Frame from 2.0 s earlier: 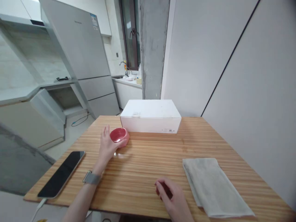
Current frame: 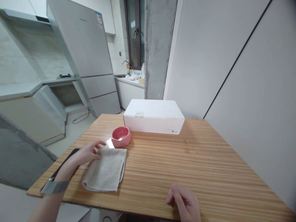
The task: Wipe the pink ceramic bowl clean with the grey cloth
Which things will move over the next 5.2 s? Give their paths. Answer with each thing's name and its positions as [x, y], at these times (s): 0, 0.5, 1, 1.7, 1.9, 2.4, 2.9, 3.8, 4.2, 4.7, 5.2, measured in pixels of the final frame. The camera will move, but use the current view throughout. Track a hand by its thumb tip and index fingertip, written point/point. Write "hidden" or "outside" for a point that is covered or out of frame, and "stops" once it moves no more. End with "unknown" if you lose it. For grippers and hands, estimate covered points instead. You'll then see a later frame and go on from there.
left hand: [101, 156]/[106, 146] [151, 168]/[153, 173] [159, 177]/[161, 185] [159, 176]/[162, 182] [158, 177]/[162, 184] [159, 177]/[162, 183] [159, 177]/[163, 182] [159, 177]/[162, 183] [159, 177]/[163, 182] [150, 172]/[152, 170] [126, 138]/[118, 129]
right hand: [173, 187]/[168, 208] [158, 176]/[157, 185] [158, 180]/[156, 188] [158, 179]/[157, 188] [158, 179]/[156, 188] [159, 180]/[156, 187] [159, 180]/[156, 187] [158, 179]/[156, 187] [159, 180]/[156, 188] [158, 180]/[155, 182] [158, 180]/[154, 182]

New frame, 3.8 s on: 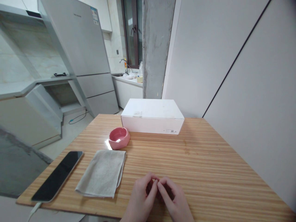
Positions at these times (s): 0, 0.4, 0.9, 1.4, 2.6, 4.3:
pink ceramic bowl: [119, 138] [119, 138] [119, 138] [119, 137] [157, 141] [155, 141]
grey cloth: [103, 173] [103, 173] [103, 173] [103, 173] [103, 173] [164, 188]
left hand: [158, 181]/[162, 186] [158, 181]/[162, 185] [149, 176]/[151, 173] [123, 140]/[116, 130] [159, 148]/[151, 132] unknown
right hand: [158, 183]/[156, 192] [158, 184]/[156, 192] [158, 183]/[154, 186] [158, 184]/[153, 185] [159, 184]/[153, 188] [171, 176]/[162, 179]

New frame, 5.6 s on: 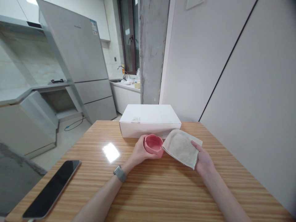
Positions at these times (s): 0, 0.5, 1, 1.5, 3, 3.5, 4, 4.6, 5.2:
pink ceramic bowl: [154, 146] [154, 145] [150, 148] [152, 151] [150, 155] [149, 159] [150, 161] [152, 152] [151, 160]
grey cloth: [182, 148] [178, 135] [157, 142] [159, 147] [160, 149] [156, 152] [157, 150] [161, 146] [158, 150]
left hand: [159, 157]/[152, 136] [151, 150]/[152, 137] [160, 160]/[151, 137] [163, 165]/[155, 137] [150, 140]/[160, 143] [149, 140]/[157, 145] [149, 141]/[159, 149] [152, 143]/[160, 140] [150, 142]/[159, 145]
right hand: [189, 143]/[184, 140] [180, 130]/[179, 127] [162, 153]/[158, 139] [157, 159]/[152, 145] [157, 163]/[152, 159] [154, 165]/[149, 161] [155, 162]/[152, 163] [158, 157]/[156, 159] [157, 160]/[157, 165]

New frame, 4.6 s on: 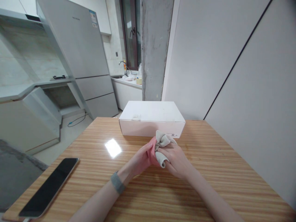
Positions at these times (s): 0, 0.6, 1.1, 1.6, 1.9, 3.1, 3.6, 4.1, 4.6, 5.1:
pink ceramic bowl: [153, 152] [151, 160] [150, 160] [152, 155] [151, 154] [149, 162] [150, 157] [149, 160] [151, 157] [147, 162]
grey cloth: [163, 147] [160, 151] [159, 152] [161, 149] [161, 149] [159, 155] [159, 153] [159, 157] [161, 153] [157, 157]
left hand: [153, 143]/[162, 140] [151, 141]/[161, 145] [151, 139]/[161, 145] [151, 141]/[158, 143] [150, 140]/[159, 144] [152, 138]/[163, 148] [151, 140]/[159, 144] [152, 138]/[159, 143] [151, 142]/[156, 145] [149, 140]/[158, 147]
right hand: [160, 159]/[157, 160] [158, 161]/[159, 166] [157, 165]/[153, 164] [158, 162]/[154, 160] [158, 162]/[154, 160] [156, 166]/[156, 167] [156, 163]/[153, 163] [155, 170]/[152, 166] [157, 164]/[154, 162] [153, 170]/[149, 167]

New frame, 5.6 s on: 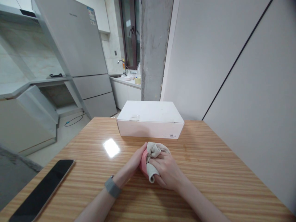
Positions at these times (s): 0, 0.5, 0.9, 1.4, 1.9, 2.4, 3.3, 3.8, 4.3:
pink ceramic bowl: [145, 162] [148, 152] [147, 157] [150, 153] [151, 152] [152, 151] [152, 152] [152, 152] [149, 146]
grey cloth: [155, 158] [159, 151] [157, 156] [161, 150] [156, 155] [163, 149] [165, 152] [165, 150] [173, 144]
left hand: [147, 143]/[155, 147] [148, 143]/[156, 145] [147, 141]/[158, 147] [150, 143]/[160, 143] unknown
right hand: [150, 171]/[147, 168] [153, 164]/[148, 157] [152, 169]/[148, 162] [153, 163]/[150, 158] [149, 170]/[146, 160] [156, 161]/[152, 155] [160, 165]/[152, 153] [159, 162]/[153, 156] [180, 135]/[172, 137]

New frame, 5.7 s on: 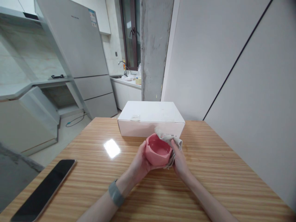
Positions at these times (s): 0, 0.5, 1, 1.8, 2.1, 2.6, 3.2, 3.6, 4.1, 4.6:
pink ceramic bowl: [158, 151] [157, 158] [159, 149] [158, 151] [160, 157] [156, 151] [160, 159] [157, 151] [159, 156] [160, 153]
left hand: [147, 141]/[158, 142] [148, 143]/[159, 149] [152, 145]/[158, 142] [152, 146]/[157, 141] [149, 143]/[159, 147] [148, 144]/[155, 140] [150, 146]/[159, 152] [151, 146]/[156, 145] [149, 144]/[154, 152] [149, 144]/[156, 147]

